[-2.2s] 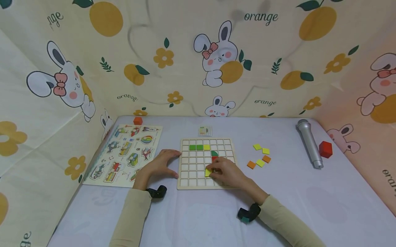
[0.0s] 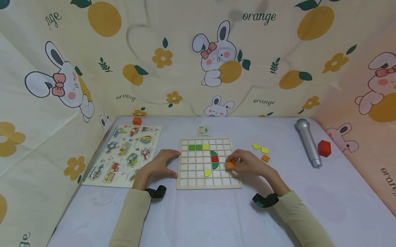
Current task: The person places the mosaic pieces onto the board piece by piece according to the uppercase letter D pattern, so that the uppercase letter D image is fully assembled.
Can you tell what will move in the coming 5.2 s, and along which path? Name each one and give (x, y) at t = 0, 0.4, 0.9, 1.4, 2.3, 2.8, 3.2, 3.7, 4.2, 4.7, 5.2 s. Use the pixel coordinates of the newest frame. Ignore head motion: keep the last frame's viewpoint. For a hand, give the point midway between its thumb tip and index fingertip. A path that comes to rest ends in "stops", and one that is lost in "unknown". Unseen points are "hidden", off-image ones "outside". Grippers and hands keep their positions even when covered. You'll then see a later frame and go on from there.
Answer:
orange square tile: (230, 165) (204, 172) (200, 174) stops
orange square tile: (265, 158) (265, 158) (265, 158) (265, 158) (265, 158) (264, 157) (233, 158) (196, 172) (192, 173) stops
right hand: (232, 165) (208, 172) (204, 176) (208, 168) (268, 155) (266, 157) (236, 159) (201, 172) (196, 175) (195, 176) (211, 157)

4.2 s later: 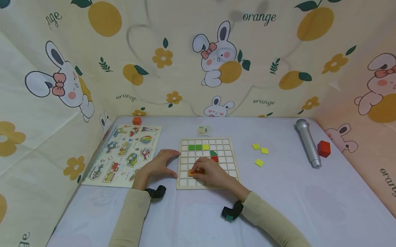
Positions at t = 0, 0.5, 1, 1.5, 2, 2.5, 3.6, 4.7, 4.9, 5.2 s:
yellow square tile: (256, 146) (256, 146) (256, 146) (256, 146) (256, 146) (247, 143) (192, 167) stops
right hand: (196, 175) (195, 176) (211, 157) (251, 144) (260, 145) (250, 144) (196, 168) (223, 151) (240, 146) (261, 144)

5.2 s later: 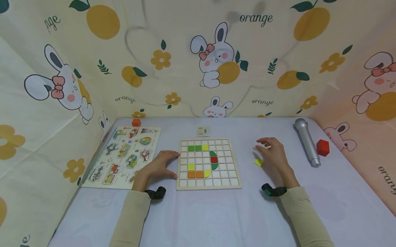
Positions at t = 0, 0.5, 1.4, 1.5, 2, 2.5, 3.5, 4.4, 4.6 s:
yellow square tile: (264, 150) (264, 150) (239, 146) (232, 147) (200, 157) (193, 161) stops
right hand: (260, 144) (267, 148) (241, 146) (234, 147) (203, 156) (195, 160) (200, 155) (256, 155) (259, 161)

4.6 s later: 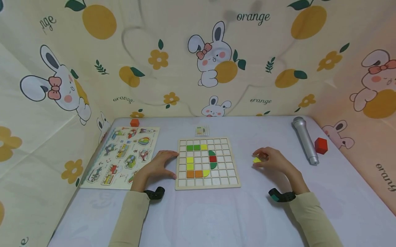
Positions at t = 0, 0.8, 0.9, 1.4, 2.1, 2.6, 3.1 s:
yellow square tile: (257, 160) (246, 156) (241, 155) (211, 152) (191, 152) stops
right hand: (257, 160) (249, 157) (244, 156) (213, 153) (194, 152) stops

